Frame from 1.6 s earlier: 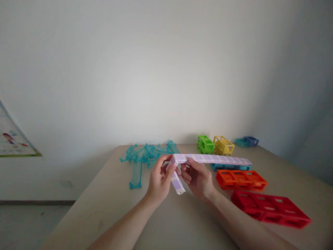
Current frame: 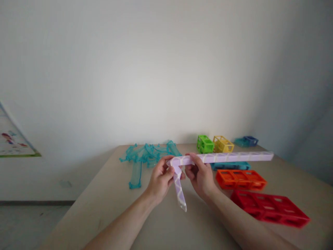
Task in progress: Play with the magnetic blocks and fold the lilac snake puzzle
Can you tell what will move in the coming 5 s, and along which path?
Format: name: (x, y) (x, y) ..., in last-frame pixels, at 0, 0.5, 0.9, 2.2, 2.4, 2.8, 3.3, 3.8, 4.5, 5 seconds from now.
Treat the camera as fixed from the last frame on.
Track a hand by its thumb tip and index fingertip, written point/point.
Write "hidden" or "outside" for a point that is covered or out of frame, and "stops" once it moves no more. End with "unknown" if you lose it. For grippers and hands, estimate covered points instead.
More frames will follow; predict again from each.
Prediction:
lilac snake puzzle: (202, 159) (210, 162) (207, 162) (207, 167) (210, 164) (208, 161) (175, 133) (180, 133) (180, 131) (179, 128)
left hand: (174, 166)/(174, 158) (174, 166)/(179, 158) (179, 177)/(173, 152) (182, 192)/(176, 167) (187, 197)/(177, 168) (189, 201)/(189, 198) (176, 175)/(176, 169) (175, 173)/(176, 168) (171, 171)/(175, 160) (173, 162)/(176, 173)
right hand: (191, 154)/(188, 156) (201, 167)/(197, 164) (202, 171)/(197, 157) (199, 176)/(194, 171) (199, 170)/(195, 168) (201, 162)/(198, 164) (185, 163)/(180, 168) (185, 162)/(182, 167) (183, 164)/(180, 165) (184, 164)/(180, 164)

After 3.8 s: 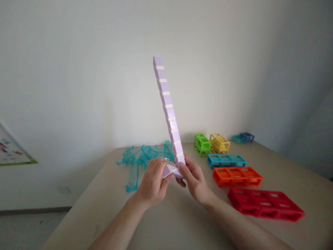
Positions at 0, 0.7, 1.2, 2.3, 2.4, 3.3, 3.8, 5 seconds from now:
lilac snake puzzle: (174, 133) (175, 131) (173, 128) (170, 132) (170, 130) (171, 133) (168, 131) (179, 136)
left hand: (171, 174)/(172, 169) (167, 172)/(171, 161) (169, 163)/(172, 174) (168, 162)/(170, 171) (168, 163)/(170, 171) (168, 162)/(169, 175) (168, 166)/(173, 172) (167, 167)/(172, 165)
right hand: (180, 163)/(178, 167) (178, 165)/(176, 165) (179, 164)/(176, 165) (176, 165)/(174, 163) (176, 164)/(174, 163) (173, 165)/(174, 166) (176, 164)/(175, 165) (176, 161)/(170, 163)

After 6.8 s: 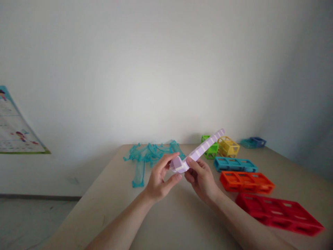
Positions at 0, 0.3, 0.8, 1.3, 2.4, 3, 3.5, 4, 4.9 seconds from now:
lilac snake puzzle: (197, 153) (196, 155) (190, 154) (178, 164) (204, 157) (197, 135) (210, 155) (210, 157) (206, 158)
left hand: (179, 174)/(178, 155) (175, 171)/(181, 161) (165, 157)/(169, 156) (164, 158)/(169, 156) (171, 161)/(176, 166) (173, 168)/(171, 159) (178, 171)/(176, 160) (173, 164)/(178, 157) (173, 161)/(179, 161)
right hand: (188, 158)/(188, 164) (187, 158)/(185, 159) (189, 155)/(190, 166) (175, 174)/(170, 158) (182, 175)/(178, 169) (187, 163)/(200, 148) (183, 164)/(183, 163) (188, 164)/(185, 159) (184, 165)/(183, 164)

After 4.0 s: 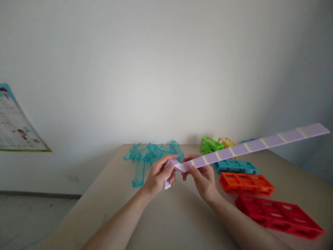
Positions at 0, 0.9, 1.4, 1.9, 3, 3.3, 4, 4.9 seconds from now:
lilac snake puzzle: (210, 158) (207, 159) (213, 160) (207, 165) (210, 174) (209, 179) (211, 164) (201, 159)
left hand: (173, 165)/(179, 158) (173, 162)/(179, 162) (172, 164)/(177, 154) (172, 164)/(172, 157) (167, 155)/(171, 160) (168, 159)/(174, 164) (171, 164)/(175, 167) (174, 163)/(178, 167)
right hand: (189, 165)/(185, 160) (185, 166)/(184, 165) (192, 160)/(191, 157) (192, 163)/(191, 156) (188, 168)/(185, 165) (189, 170)/(186, 167) (183, 167)/(185, 165) (185, 160)/(184, 170)

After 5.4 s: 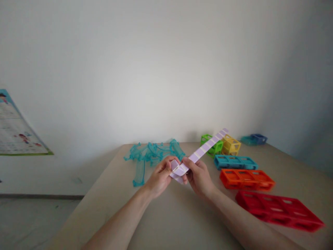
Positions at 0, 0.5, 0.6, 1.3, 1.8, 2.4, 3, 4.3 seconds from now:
lilac snake puzzle: (197, 156) (210, 152) (209, 150) (193, 148) (194, 154) (195, 153) (195, 156) (189, 159)
left hand: (172, 161)/(180, 164) (172, 159)/(175, 165) (172, 159)/(176, 165) (180, 174)/(180, 171) (169, 158)/(180, 171) (171, 158)/(185, 170) (178, 176)/(174, 160) (183, 189)/(181, 166)
right hand: (183, 158)/(183, 169) (184, 159)/(185, 162) (185, 158)/(184, 163) (182, 163)/(181, 171) (190, 155)/(183, 160) (187, 155)/(187, 169) (186, 163)/(184, 160) (190, 171)/(179, 160)

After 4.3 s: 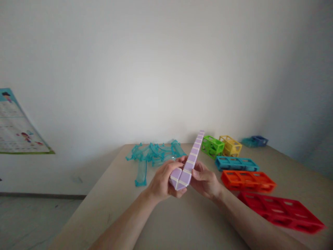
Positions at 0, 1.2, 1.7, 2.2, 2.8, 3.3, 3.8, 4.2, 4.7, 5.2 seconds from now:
lilac snake puzzle: (191, 160) (210, 174) (208, 172) (206, 163) (180, 146) (184, 147) (183, 143) (186, 143) (185, 143) (187, 141)
left hand: (186, 190)/(184, 167) (174, 160)/(185, 180) (173, 159)/(183, 174) (180, 169)/(187, 167) (177, 165)/(174, 154) (175, 166)/(182, 157) (177, 166)/(179, 156) (179, 166)/(179, 156) (178, 167)/(181, 156) (175, 165)/(177, 153)
right hand: (194, 172)/(182, 161) (184, 171)/(185, 167) (184, 169)/(184, 166) (191, 160)/(190, 152) (189, 168)/(194, 150) (183, 165)/(183, 153) (187, 164)/(182, 154) (186, 164)/(185, 151) stops

